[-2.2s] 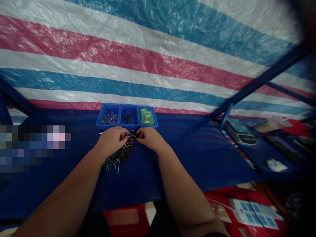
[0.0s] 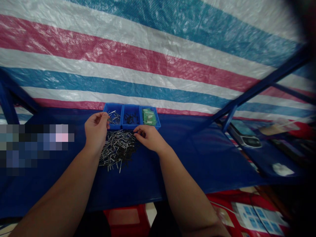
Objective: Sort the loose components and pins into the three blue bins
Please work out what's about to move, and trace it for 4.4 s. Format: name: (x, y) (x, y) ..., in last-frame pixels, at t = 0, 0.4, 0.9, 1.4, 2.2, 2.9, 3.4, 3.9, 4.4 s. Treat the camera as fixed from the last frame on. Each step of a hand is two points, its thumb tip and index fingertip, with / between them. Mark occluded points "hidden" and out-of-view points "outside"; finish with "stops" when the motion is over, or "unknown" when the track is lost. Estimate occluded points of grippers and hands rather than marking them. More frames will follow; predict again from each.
left hand: (109, 113)/(108, 114) (108, 113)/(107, 113) (107, 112)/(103, 112) (109, 114)/(104, 112) (112, 115)/(108, 115) (105, 114)/(101, 114) (125, 138)/(131, 137) (122, 143)/(130, 140) (127, 143)/(129, 141)
right hand: (136, 135)/(134, 134) (135, 136)/(134, 135) (136, 137)/(134, 136) (139, 143)/(136, 141) (138, 136)/(136, 137) (137, 130)/(136, 126) (140, 139)/(138, 139) (141, 142)/(138, 142) (141, 142)/(139, 142)

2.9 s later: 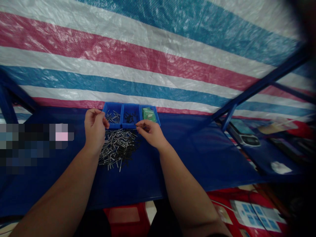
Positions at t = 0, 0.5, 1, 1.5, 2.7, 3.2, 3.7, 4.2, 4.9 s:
thin silver pin: hidden hidden hidden hidden hidden (131, 128) (113, 113) (110, 109) hidden
left hand: (105, 113)/(101, 113) (125, 137)/(131, 136) (122, 142)/(130, 140) (127, 142)/(129, 140) (127, 139)/(129, 141) (126, 128)/(127, 129) (114, 115)/(112, 115) (111, 113)/(110, 113) (120, 118)/(118, 116)
right hand: (137, 129)/(136, 125) (140, 138)/(138, 138) (141, 141)/(138, 141) (141, 141)/(139, 141) (141, 139)/(139, 137) (141, 136)/(140, 134) (140, 137)/(139, 136) (139, 138)/(138, 136) (135, 125)/(137, 124)

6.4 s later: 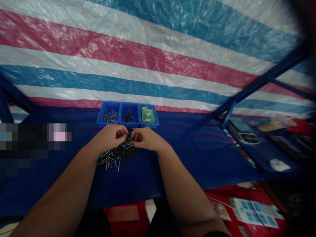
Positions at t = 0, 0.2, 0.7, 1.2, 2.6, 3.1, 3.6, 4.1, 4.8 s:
left hand: (124, 137)/(128, 135) (125, 140)/(129, 138) (129, 143)/(131, 142) (120, 123)/(121, 122) (122, 133)/(124, 133) (122, 134)/(123, 135) (122, 134)/(123, 134) (122, 134)/(122, 135) (125, 134)/(124, 134)
right hand: (132, 144)/(131, 140) (131, 147)/(130, 141) (139, 139)/(138, 135) (139, 139)/(138, 139) (131, 130)/(127, 128) (129, 133)/(127, 131) (131, 133)/(130, 133) (131, 132)/(131, 132) (134, 129)/(132, 128)

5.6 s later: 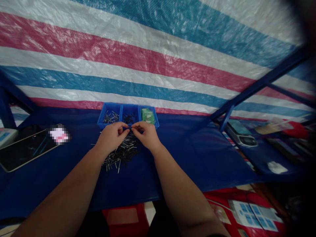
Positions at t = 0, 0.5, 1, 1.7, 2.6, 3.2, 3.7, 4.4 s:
small black component: (130, 128) (135, 117) hidden hidden hidden hidden hidden hidden
thin silver pin: hidden hidden hidden hidden hidden hidden (132, 129) (116, 122)
left hand: (128, 130)/(128, 128) (125, 137)/(126, 136) (123, 139)/(125, 137) (123, 138)/(123, 139) (116, 118)/(115, 117) (111, 115)/(108, 109) (128, 129)/(129, 129) (118, 121)/(116, 121)
right hand: (133, 128)/(131, 127) (138, 117)/(136, 116) (135, 127)/(134, 126) (139, 137)/(138, 137) (141, 138)/(139, 138) (140, 138)/(139, 138) (137, 132)/(137, 133) (138, 137)/(137, 135)

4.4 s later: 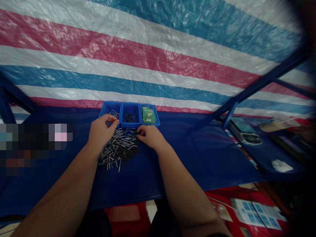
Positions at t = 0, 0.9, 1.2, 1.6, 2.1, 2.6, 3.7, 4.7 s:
blue plastic bin of silver pins: (111, 113) (111, 113) (111, 113) (112, 114) (105, 106) (107, 107) (111, 113) (111, 113)
left hand: (118, 120)/(117, 120) (91, 110)/(90, 111) (97, 111)/(96, 112) (109, 120)/(102, 117) (100, 120)/(95, 115) (101, 120)/(97, 115) (102, 117)/(99, 114) (127, 126)/(128, 126)
right hand: (139, 136)/(138, 133) (139, 131)/(135, 128) (139, 129)/(139, 128) (139, 129)/(138, 128) (138, 131)/(137, 130) (139, 130)/(137, 130) (140, 132)/(139, 131) (135, 133)/(134, 131)

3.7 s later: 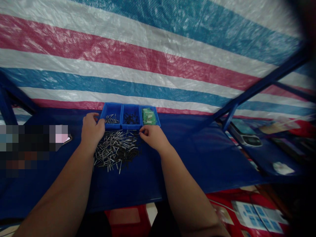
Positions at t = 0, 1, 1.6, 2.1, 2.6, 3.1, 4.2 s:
thin silver pin: hidden (130, 131) (115, 119) hidden hidden hidden hidden
thin silver pin: hidden hidden hidden hidden (118, 132) (116, 129) (113, 120)
left hand: (103, 119)/(100, 115) (127, 128)/(128, 128) (113, 120)/(113, 119) (114, 139)/(116, 136) (116, 133)/(116, 132) (114, 130)/(115, 129) (112, 121)/(108, 125)
right hand: (141, 133)/(140, 133) (135, 135)/(134, 133) (136, 140)/(136, 138) (135, 143)/(134, 142) stops

